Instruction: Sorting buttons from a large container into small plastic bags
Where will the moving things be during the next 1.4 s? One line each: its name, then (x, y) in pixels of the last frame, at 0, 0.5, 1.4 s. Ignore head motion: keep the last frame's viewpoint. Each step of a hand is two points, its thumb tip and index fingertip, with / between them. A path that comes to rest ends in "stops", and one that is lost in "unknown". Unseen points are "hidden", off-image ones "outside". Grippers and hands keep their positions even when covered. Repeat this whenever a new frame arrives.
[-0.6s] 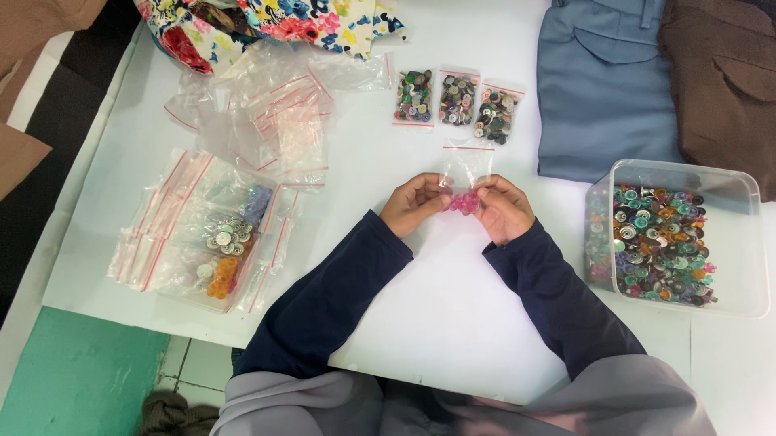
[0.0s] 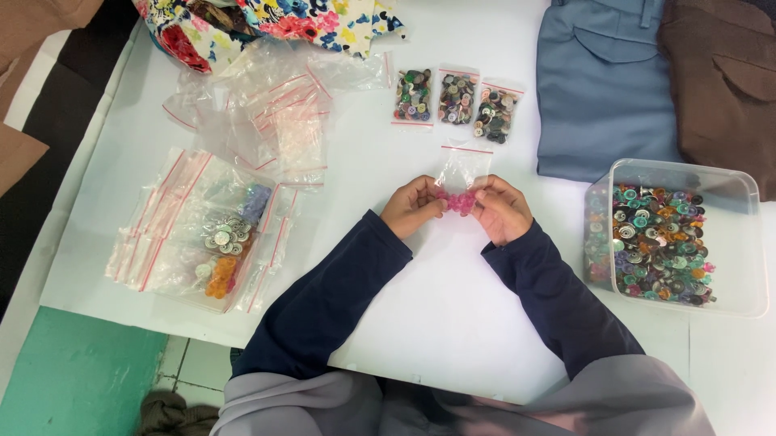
left hand: (445, 205)/(445, 196) (454, 218)/(452, 202) (454, 216)/(451, 197)
right hand: (478, 194)/(472, 189) (457, 208)/(456, 198) (461, 209)/(463, 197)

